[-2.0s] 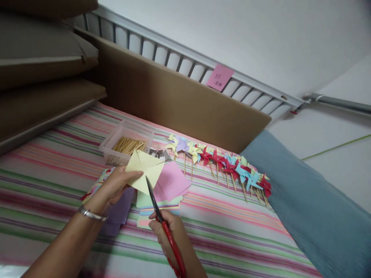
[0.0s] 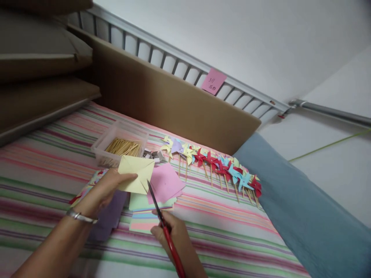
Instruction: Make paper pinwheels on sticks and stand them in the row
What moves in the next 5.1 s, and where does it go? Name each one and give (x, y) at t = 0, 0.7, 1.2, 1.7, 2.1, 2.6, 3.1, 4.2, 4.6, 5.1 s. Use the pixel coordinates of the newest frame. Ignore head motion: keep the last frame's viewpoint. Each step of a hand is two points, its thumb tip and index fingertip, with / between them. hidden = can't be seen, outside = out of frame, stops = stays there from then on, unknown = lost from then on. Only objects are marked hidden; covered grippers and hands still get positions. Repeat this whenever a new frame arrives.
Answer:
yellow paper square: (136, 175) (135, 177) (136, 178) (137, 178) (134, 176) (161, 216) (160, 193) (138, 180) stops
red-handled scissors: (164, 225) (158, 227) (158, 228) (157, 227) (176, 223) (186, 207) (185, 202) (162, 229) stops
left hand: (141, 176)/(141, 169) (138, 178)/(141, 171) (140, 179)/(142, 172) (140, 179)/(142, 173) (137, 178)/(138, 173) (163, 211)/(165, 210) (165, 193)/(166, 190) (141, 181)/(143, 175) stops
right hand: (152, 228)/(151, 215) (145, 232)/(144, 224) (144, 233)/(144, 225) (144, 232)/(144, 224) (168, 235)/(164, 216) (177, 213)/(177, 195) (173, 200)/(179, 192) (152, 233)/(149, 227) stops

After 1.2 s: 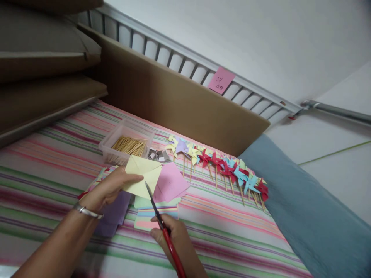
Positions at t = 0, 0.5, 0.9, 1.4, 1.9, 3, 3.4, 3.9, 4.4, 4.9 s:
yellow paper square: (143, 177) (143, 177) (140, 174) (167, 216) (165, 192) (145, 179) (145, 180) (145, 180) (149, 188) (170, 205)
red-handled scissors: (163, 227) (163, 226) (181, 223) (192, 207) (191, 203) (168, 228) (167, 227) (167, 228) (200, 215) (197, 205)
left hand: (147, 177)/(148, 170) (147, 178)/(148, 172) (144, 176)/(145, 172) (169, 211)/(171, 210) (171, 192)/(171, 190) (148, 179)/(150, 174) (147, 180)/(150, 174) (147, 181)/(150, 175) (150, 190)/(153, 185) (171, 203)/(172, 203)
right hand: (150, 231)/(150, 223) (150, 230)/(150, 223) (174, 235)/(169, 215) (182, 213)/(182, 195) (179, 200)/(185, 192) (158, 232)/(154, 226) (157, 232)/(153, 225) (156, 232)/(153, 227) (187, 218)/(186, 201) (185, 206)/(187, 193)

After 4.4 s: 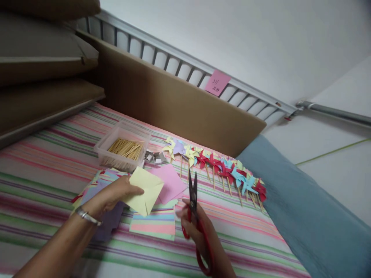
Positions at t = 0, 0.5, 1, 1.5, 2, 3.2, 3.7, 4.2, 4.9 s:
yellow paper square: (144, 191) (164, 208) (152, 184) (138, 180) (139, 182) (136, 184) (160, 210) (153, 187) (136, 180)
red-handled scissors: (195, 217) (193, 207) (180, 211) (162, 229) (161, 229) (187, 224) (188, 206) (183, 205) (160, 227)
left hand: (144, 192)/(148, 188) (165, 205)/(167, 205) (156, 185)/(155, 178) (141, 180)/(141, 177) (142, 182)/(142, 178) (138, 184)/(140, 180) (162, 204)/(162, 207) (157, 188)/(158, 183) (139, 180)/(141, 175)
right hand: (182, 220)/(181, 203) (180, 208)/(182, 195) (168, 213)/(169, 201) (150, 235)/(150, 228) (148, 237)/(148, 230) (177, 231)/(173, 212) (176, 205)/(179, 192) (171, 204)/(174, 193) (149, 232)/(147, 227)

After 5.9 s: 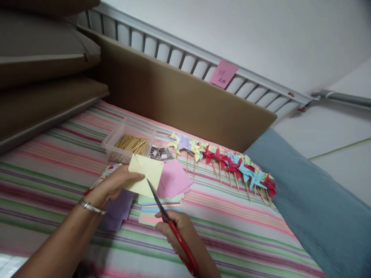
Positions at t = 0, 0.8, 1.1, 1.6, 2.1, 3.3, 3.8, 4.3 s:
yellow paper square: (144, 175) (147, 173) (169, 189) (173, 199) (172, 199) (182, 198) (174, 194) (160, 186)
red-handled scissors: (167, 219) (205, 210) stops
left hand: (147, 176)/(149, 172) (151, 175)/(153, 169) (174, 191)/(175, 183) (168, 183)/(165, 184) (167, 182)/(164, 184) (168, 174)/(170, 172) (174, 193)/(174, 193) (160, 185)/(161, 186)
right hand: (156, 225)/(154, 219) (205, 217)/(201, 205) (185, 196)/(182, 188) (175, 195)/(172, 190) (173, 196)/(171, 190) (186, 196)/(184, 186) (183, 190)/(179, 186) (185, 183)/(175, 185)

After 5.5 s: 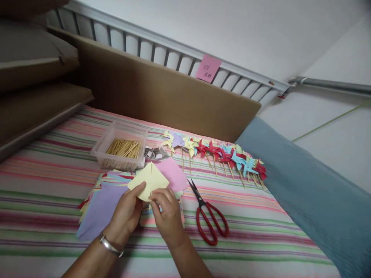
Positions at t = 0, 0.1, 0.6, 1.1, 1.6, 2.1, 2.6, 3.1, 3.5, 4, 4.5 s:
yellow paper square: (149, 181) (149, 181) (155, 184) (159, 185) (159, 187) (163, 198) (165, 194) (151, 184) (156, 189) (161, 195) (160, 194)
left hand: (150, 183)/(150, 179) (151, 183)/(150, 178) (157, 187)/(156, 184) (163, 188)/(161, 184) (163, 189)/(160, 186) (168, 197)/(165, 194) (170, 193)/(168, 190) (153, 183)/(150, 182) (159, 189)/(159, 188) (165, 196)/(163, 196) (164, 195)/(163, 193)
right hand: (155, 200)/(148, 199) (153, 199)/(148, 199) (159, 194)/(158, 197) (165, 192)/(163, 194) (166, 191)/(166, 190) (168, 198)/(170, 180) (169, 192)/(173, 179) (172, 201)/(164, 190) (164, 199)/(163, 200) (167, 197)/(167, 199) (171, 192)/(174, 181)

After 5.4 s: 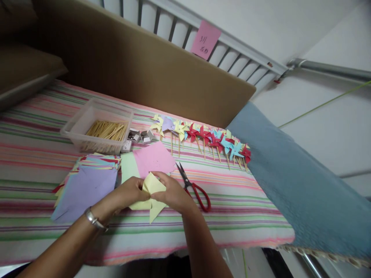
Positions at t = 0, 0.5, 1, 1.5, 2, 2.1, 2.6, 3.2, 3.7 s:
yellow paper square: (151, 195) (157, 180) (150, 178) (135, 168) (140, 173) (139, 173) (143, 175) (147, 178) (145, 180)
left hand: (151, 196)/(153, 196) (154, 178)/(154, 172) (152, 176)/(152, 178) (138, 168)/(137, 168) (142, 172)/(138, 175) (142, 171)/(137, 175) (146, 175)/(142, 177) (150, 178)/(144, 181) (148, 181)/(146, 181)
right hand: (153, 197)/(149, 174) (159, 178)/(161, 164) (152, 175)/(156, 162) (154, 181)/(148, 176) (153, 182)/(147, 179) (154, 182)/(148, 179) (148, 182)/(147, 182) (149, 181)/(153, 184) (159, 176)/(162, 163)

